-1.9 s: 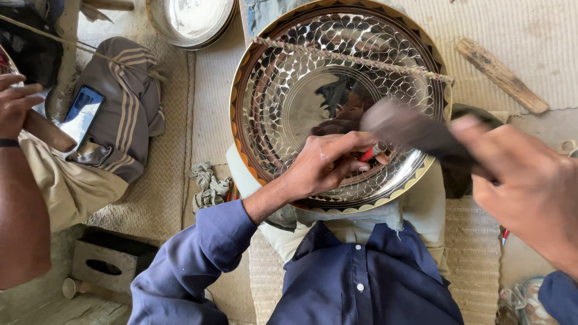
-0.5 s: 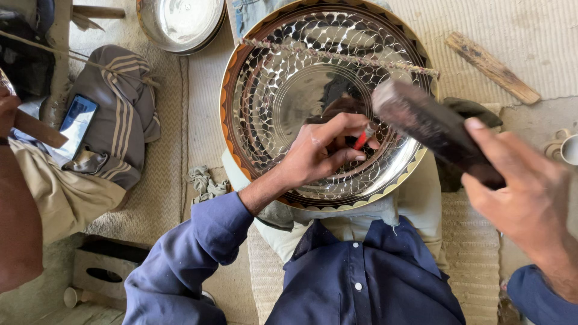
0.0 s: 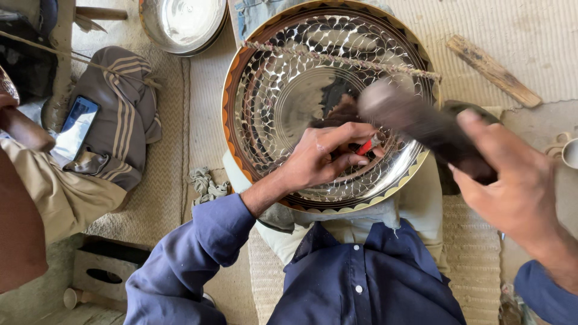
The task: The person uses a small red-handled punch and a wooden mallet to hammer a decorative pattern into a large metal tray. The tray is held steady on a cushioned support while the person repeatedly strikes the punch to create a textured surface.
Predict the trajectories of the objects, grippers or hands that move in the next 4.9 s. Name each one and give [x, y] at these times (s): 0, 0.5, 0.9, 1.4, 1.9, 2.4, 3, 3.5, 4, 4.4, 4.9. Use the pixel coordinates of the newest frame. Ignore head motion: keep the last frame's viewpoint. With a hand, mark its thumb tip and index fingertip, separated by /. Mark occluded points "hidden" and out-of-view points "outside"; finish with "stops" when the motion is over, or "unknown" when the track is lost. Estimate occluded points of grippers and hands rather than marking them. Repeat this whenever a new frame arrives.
small red-handled punch: [367, 146] [367, 143] [365, 146] [367, 146] [365, 146] [349, 131] [351, 129] [352, 129] [356, 128] stops
dark wooden mallet: [429, 131] [440, 113] [417, 132] [450, 125] [432, 144] [423, 116] [528, 69] [410, 100] [445, 73] [424, 91] [463, 71]
left hand: [362, 161]/[374, 128] [363, 157]/[374, 127] [365, 160]/[378, 133] [365, 160]/[375, 130] [363, 159]/[373, 135] [358, 144]/[347, 113] [358, 144]/[348, 111] [357, 143]/[350, 110] [357, 144]/[353, 111] [358, 144]/[355, 111] [357, 145]/[357, 113]
right hand: [457, 165]/[466, 122] [451, 155]/[461, 110] [460, 156]/[463, 114] [472, 159]/[482, 105] [482, 170]/[473, 121] [483, 139]/[458, 99] [480, 120]/[488, 112] [467, 126]/[433, 68] [469, 122]/[460, 61] [461, 130]/[452, 61] [466, 132]/[465, 74]

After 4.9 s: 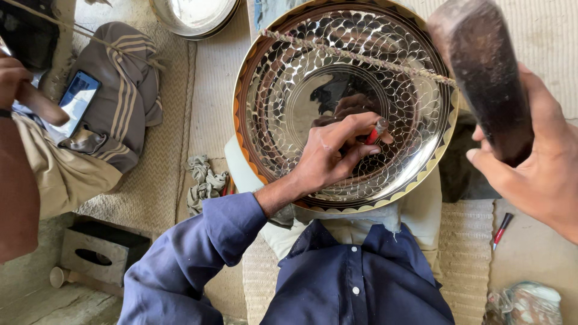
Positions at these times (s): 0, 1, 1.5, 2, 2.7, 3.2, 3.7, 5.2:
small red-handled punch: [375, 134] [376, 138] [376, 139] [376, 141] [374, 141] [372, 140] [372, 143] [400, 173]
dark wooden mallet: [488, 86] [444, 123] [474, 110] [440, 132] [478, 96] [431, 116] [428, 123] [514, 202]
left hand: [369, 150]/[374, 117] [373, 152]/[382, 121] [372, 154]/[381, 123] [375, 155]/[385, 127] [372, 157]/[379, 125] [371, 154]/[378, 124] [371, 157]/[378, 127] [403, 191]/[427, 147]
right hand: [482, 148]/[492, 89] [488, 158]/[483, 100] [492, 163]/[482, 109] [489, 165]/[476, 116] [483, 149]/[479, 99] [474, 154]/[474, 102] [466, 157]/[464, 100] [439, 213]/[472, 195]

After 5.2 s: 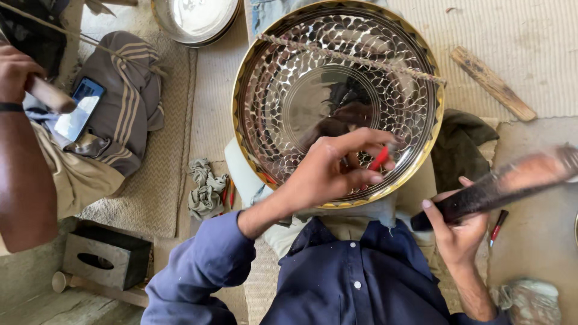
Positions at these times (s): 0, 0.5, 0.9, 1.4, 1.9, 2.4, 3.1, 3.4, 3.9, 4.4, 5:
small red-handled punch: [379, 160] [368, 161] [370, 164] [370, 162] [369, 162] [370, 162] [370, 161] [369, 163] [368, 160] [365, 151] [367, 154]
dark wooden mallet: [495, 188] [477, 184] [484, 169] [480, 137] [466, 127] [468, 121] [461, 128] [444, 140] [428, 156] [432, 144] [460, 108]
left hand: [383, 177]/[402, 134] [365, 178]/[380, 140] [366, 179]/[383, 143] [366, 179]/[381, 143] [365, 179]/[381, 143] [366, 179]/[382, 141] [367, 176]/[382, 139] [366, 179]/[383, 145] [368, 173]/[381, 139] [368, 169]/[365, 132] [367, 171]/[371, 133]
right hand: [426, 203]/[456, 184] [435, 217]/[457, 202] [448, 205]/[498, 163] [447, 184]/[482, 131] [449, 184]/[479, 129] [452, 180]/[482, 124] [450, 180]/[471, 117] [458, 186]/[447, 130] [453, 191]/[450, 138] [454, 177]/[454, 127] [453, 165]/[464, 93]

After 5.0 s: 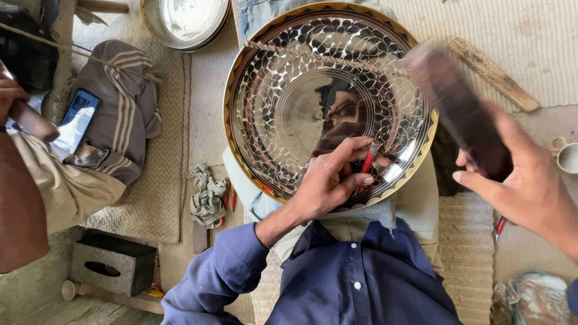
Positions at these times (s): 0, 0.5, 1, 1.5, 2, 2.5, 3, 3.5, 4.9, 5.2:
dark wooden mallet: [463, 113] [472, 106] [466, 107] [451, 124] [431, 139] [428, 149] [434, 149] [439, 140] [467, 106] [424, 148]
right hand: [457, 171]/[467, 98] [460, 170]/[471, 98] [461, 175]/[462, 113] [466, 182]/[453, 123] [466, 182]/[455, 121] [469, 179]/[463, 119] [460, 190]/[458, 129] [473, 168]/[472, 114] [470, 174]/[463, 107] [467, 172]/[455, 114]

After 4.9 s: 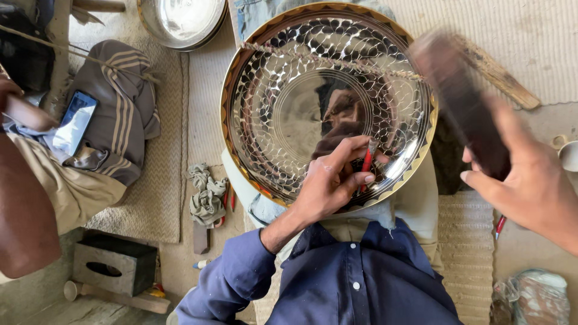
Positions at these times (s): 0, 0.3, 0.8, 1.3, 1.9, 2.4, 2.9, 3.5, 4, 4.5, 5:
dark wooden mallet: [462, 107] [421, 149] [423, 146] [425, 141] [432, 133] [425, 140] [429, 134] [453, 115] [467, 99] [421, 146] [532, 98]
right hand: [466, 175]/[458, 108] [463, 172]/[451, 115] [468, 176]/[463, 110] [472, 175]/[455, 115] [466, 176]/[449, 113] [470, 171]/[451, 110] [469, 175]/[443, 111] [474, 164]/[477, 101] [465, 167]/[462, 101] [471, 173]/[446, 114] [468, 155]/[515, 80]

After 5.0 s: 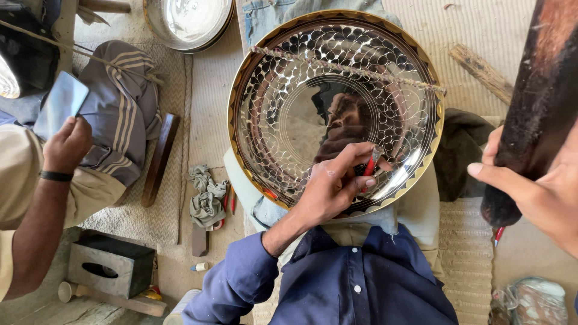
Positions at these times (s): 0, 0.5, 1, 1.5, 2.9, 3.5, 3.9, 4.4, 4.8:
small red-handled punch: [370, 166] [371, 165] [370, 170] [363, 147] [377, 158] stops
dark wooden mallet: [539, 108] [464, 109] [421, 154] [473, 176] [449, 126] [504, 89] [424, 136] [418, 145] [439, 140]
left hand: [371, 180]/[374, 146] [371, 179]/[373, 145] [370, 180]/[370, 150] [367, 164]/[364, 127] [374, 174]/[381, 142] [375, 175]/[382, 144] [376, 174]/[383, 141] [376, 175]/[383, 143] [374, 176]/[383, 146]
right hand: [474, 162]/[522, 90] [458, 175]/[463, 106] [470, 188]/[448, 133] [419, 203]/[446, 188] [463, 174]/[470, 111] [470, 160]/[477, 112] [468, 161]/[470, 105] [459, 164]/[461, 112] [474, 178]/[453, 127]

